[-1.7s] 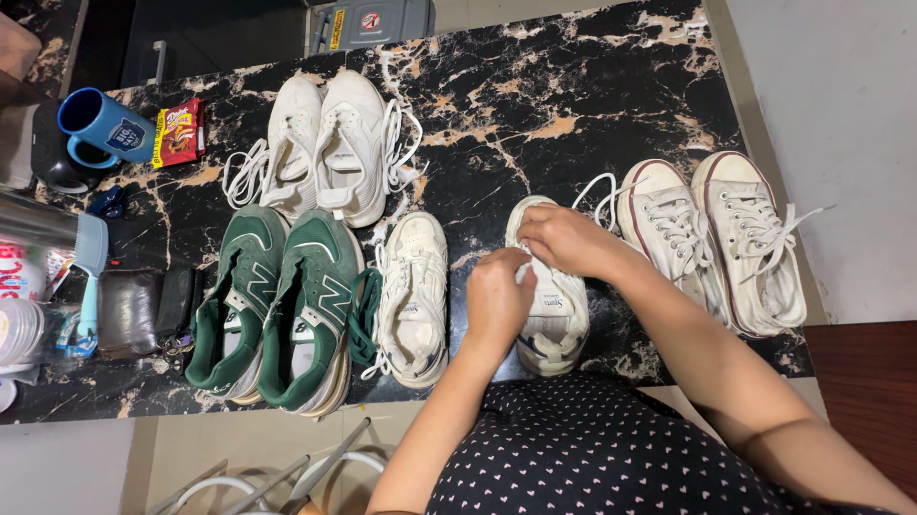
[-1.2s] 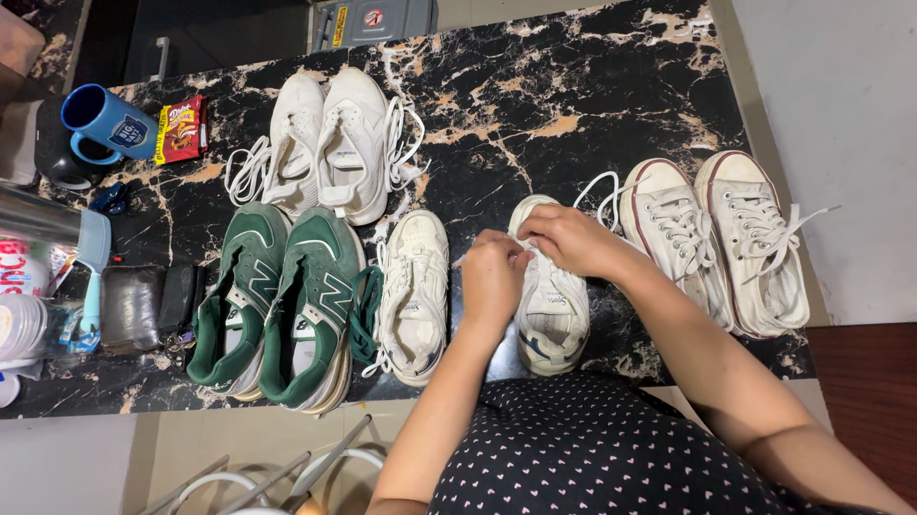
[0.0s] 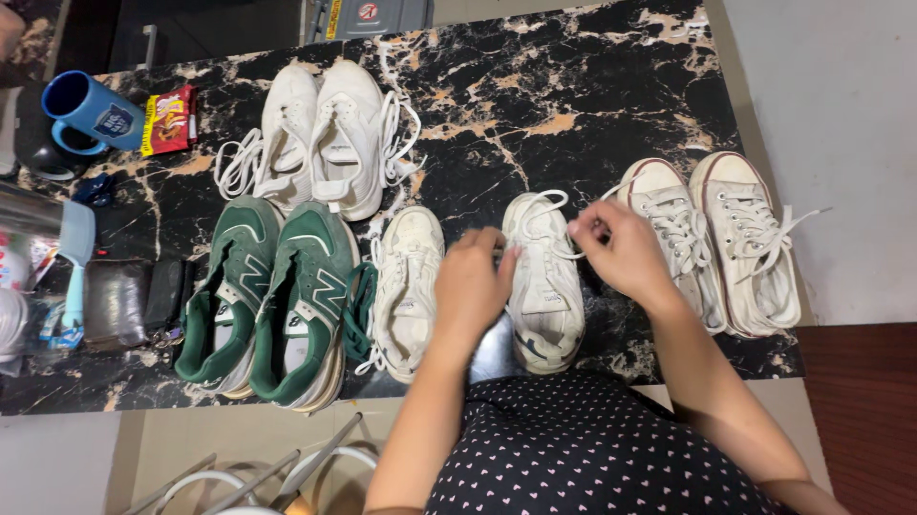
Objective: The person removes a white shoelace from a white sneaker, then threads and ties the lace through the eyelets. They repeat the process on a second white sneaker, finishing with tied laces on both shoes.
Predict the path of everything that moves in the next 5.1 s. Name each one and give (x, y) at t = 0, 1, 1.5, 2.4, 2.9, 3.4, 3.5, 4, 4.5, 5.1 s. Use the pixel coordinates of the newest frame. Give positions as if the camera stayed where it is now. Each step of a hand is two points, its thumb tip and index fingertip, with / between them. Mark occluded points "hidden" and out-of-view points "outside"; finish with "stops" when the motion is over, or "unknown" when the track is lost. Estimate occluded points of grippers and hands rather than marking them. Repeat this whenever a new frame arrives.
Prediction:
white shoelace: (545, 233) (542, 253) (586, 245) (537, 246) (532, 249) (527, 248) (526, 248) (522, 250) stops
left hand: (520, 256)/(511, 256) (522, 252)/(507, 254) (536, 262)/(506, 263) (521, 270)/(507, 257) (519, 269)/(512, 255) (514, 271)/(510, 257) (513, 271)/(510, 257) (514, 255)/(506, 255) (493, 258)/(490, 257) (497, 267)/(492, 273)
right hand: (570, 229)/(579, 230) (561, 269)/(575, 273) outside (552, 231)/(550, 222) (530, 236)/(528, 230) (533, 233)/(526, 231) (532, 236)/(525, 234) (520, 242)/(515, 241) (527, 240)/(514, 220) (544, 262)/(524, 224)

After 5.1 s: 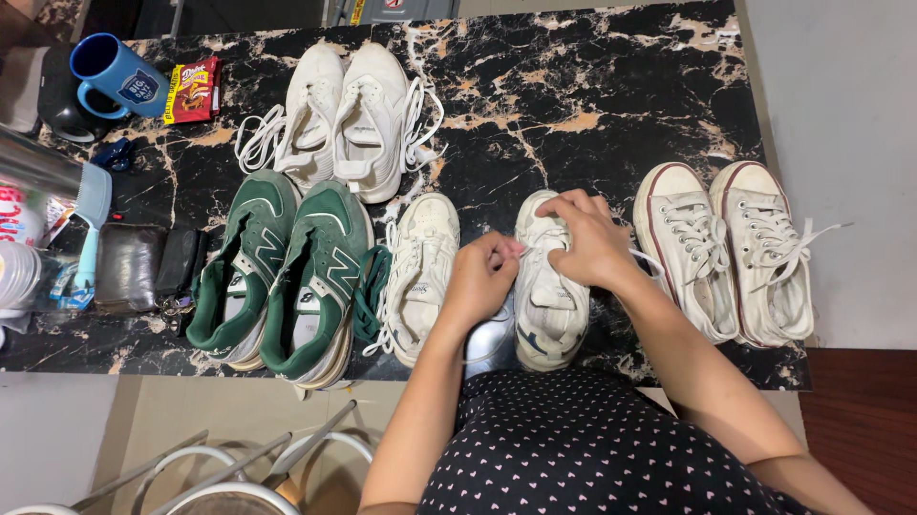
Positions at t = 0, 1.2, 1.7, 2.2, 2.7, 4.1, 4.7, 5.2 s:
white sneaker with navy heel trim: (550, 282) (565, 276) stops
white shoelace: (537, 245) (536, 243) (561, 238) (545, 233) (527, 271) (562, 229) stops
left hand: (515, 257)/(510, 263) (517, 331)/(516, 325) (538, 243)/(530, 238) (521, 224)/(513, 243) (453, 307)/(503, 347) (592, 260)/(580, 258) (583, 256)/(580, 251) (583, 256)/(580, 252)
right hand: (560, 257)/(543, 217) (564, 264)/(585, 199) (590, 265)/(596, 235) (606, 261)/(604, 230) (596, 260)/(599, 231) (594, 228)/(592, 231) (598, 225)/(598, 224) (594, 242)/(590, 232)

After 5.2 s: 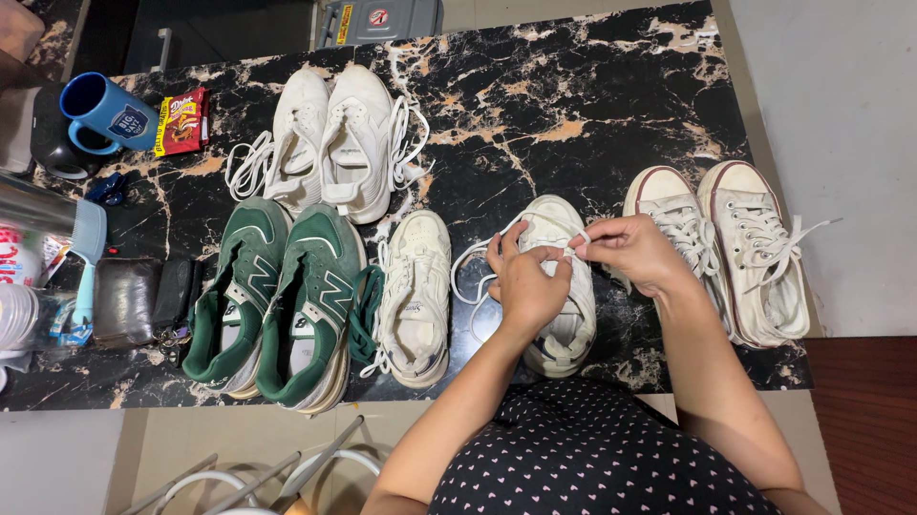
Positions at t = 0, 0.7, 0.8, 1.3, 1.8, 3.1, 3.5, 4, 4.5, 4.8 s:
white shoelace: (550, 240) (550, 241) (550, 241) (552, 241) (549, 249) (568, 264) (596, 284) (567, 267) (569, 265) (561, 261)
left hand: (568, 266)/(566, 262) (568, 266)/(566, 260) (568, 266)/(566, 260) (569, 269)/(562, 259) (571, 283)/(563, 276) (539, 265)/(526, 269) (528, 271)/(516, 274) (537, 267)/(527, 267) (529, 276)/(522, 276) (552, 257)/(548, 249)
right hand: (580, 250)/(576, 240) (577, 246)/(580, 242) (577, 248)/(579, 236) (576, 247)/(573, 239) (578, 278)/(569, 266) (590, 315)/(605, 319) (691, 379)/(697, 380) (583, 289)/(591, 289) (598, 292)/(609, 292) (568, 260)/(572, 253)

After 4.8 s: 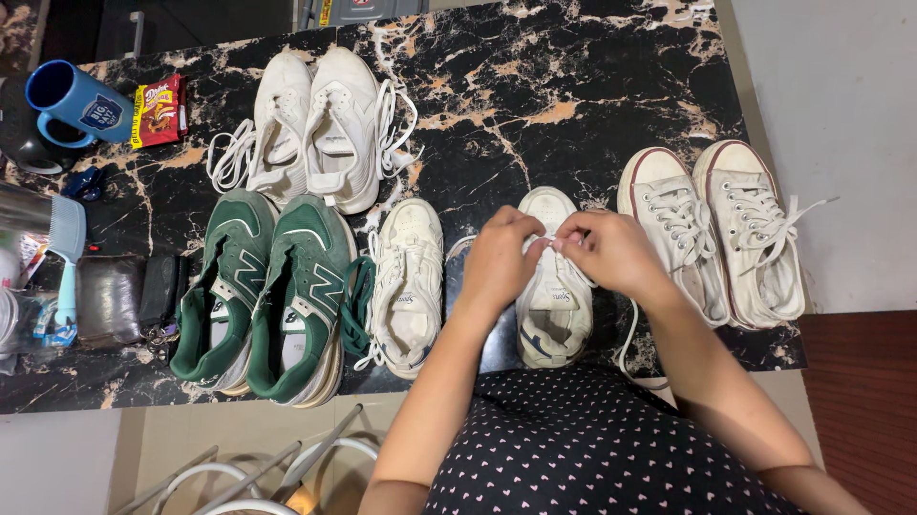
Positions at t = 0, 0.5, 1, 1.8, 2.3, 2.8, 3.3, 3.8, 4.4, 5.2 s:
left hand: (542, 243)/(538, 235) (542, 243)/(546, 234) (549, 242)/(550, 237) (551, 244)/(551, 237) (552, 236)/(553, 235) (557, 244)/(560, 240) (556, 249)/(561, 242) (556, 244)/(560, 239) (540, 231)/(542, 227) (536, 245)/(534, 241)
right hand: (559, 245)/(563, 238) (551, 247)/(564, 244) (559, 259)/(571, 262) (567, 256)/(582, 265) (569, 258)/(575, 251) (570, 259)/(577, 258) (566, 252)/(573, 267) (571, 261)/(577, 261) (568, 254)/(575, 256) (591, 253)/(596, 254)

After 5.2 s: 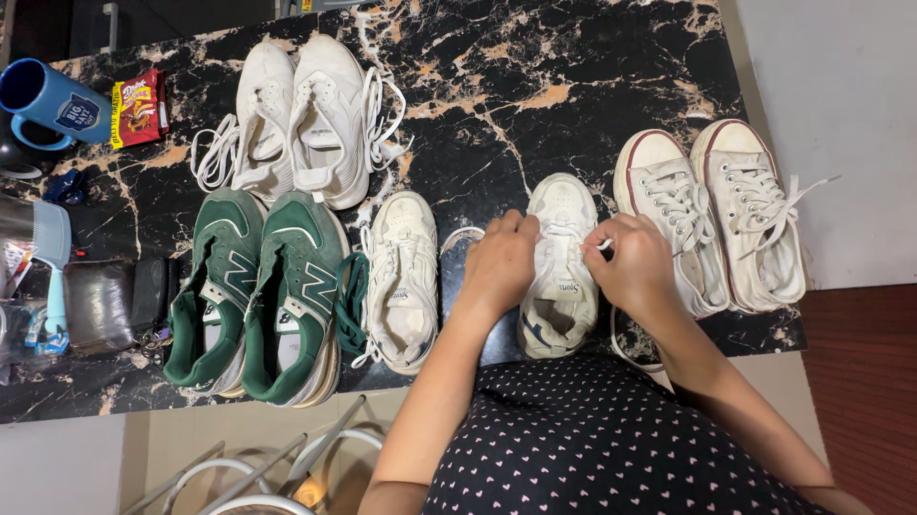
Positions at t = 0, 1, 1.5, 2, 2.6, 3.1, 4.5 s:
white sneaker with navy heel trim: (559, 267) (547, 269) (536, 269) stops
white shoelace: (563, 237) (590, 234) (552, 245) (526, 230) (521, 241) stops
left hand: (532, 239)/(531, 235) (527, 276)/(511, 252) (520, 256)/(508, 244) (517, 253)/(506, 245) (511, 262)/(506, 247) (515, 262)/(511, 249) (514, 271)/(512, 274)

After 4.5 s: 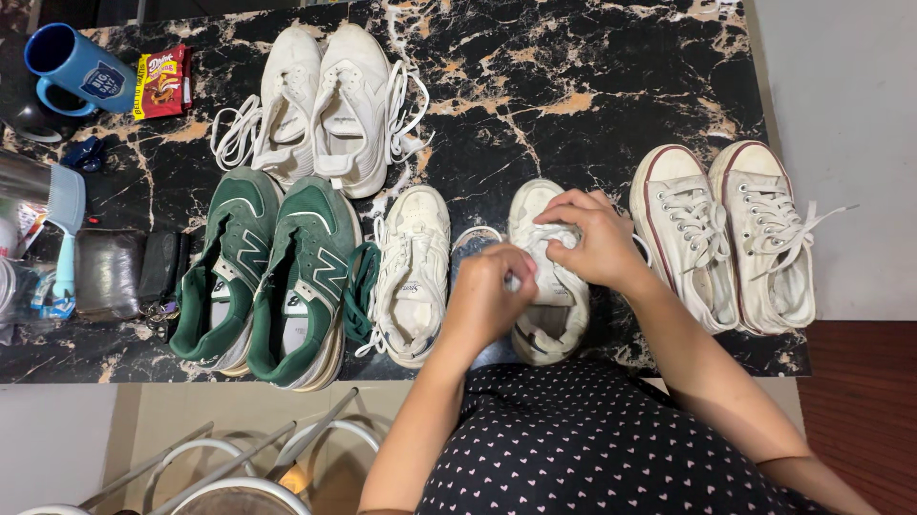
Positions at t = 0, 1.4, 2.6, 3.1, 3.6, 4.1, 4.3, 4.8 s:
white shoelace: (542, 243) (540, 247) (524, 257) (573, 269) (574, 227) (576, 243) (582, 241) (578, 255)
left hand: (530, 275)/(528, 278) (521, 278)/(504, 284) (436, 279)/(460, 312) (558, 274)/(598, 240) (510, 238)/(511, 250) (571, 232)/(581, 220) (576, 238)/(584, 230) (564, 231)/(564, 230)
right hand: (552, 247)/(540, 225) (558, 269)/(580, 238) (585, 284)/(587, 252) (588, 259)/(579, 230) (721, 185)/(713, 191) (590, 242)/(593, 240) (588, 245)/(591, 241) (578, 271)/(583, 249)

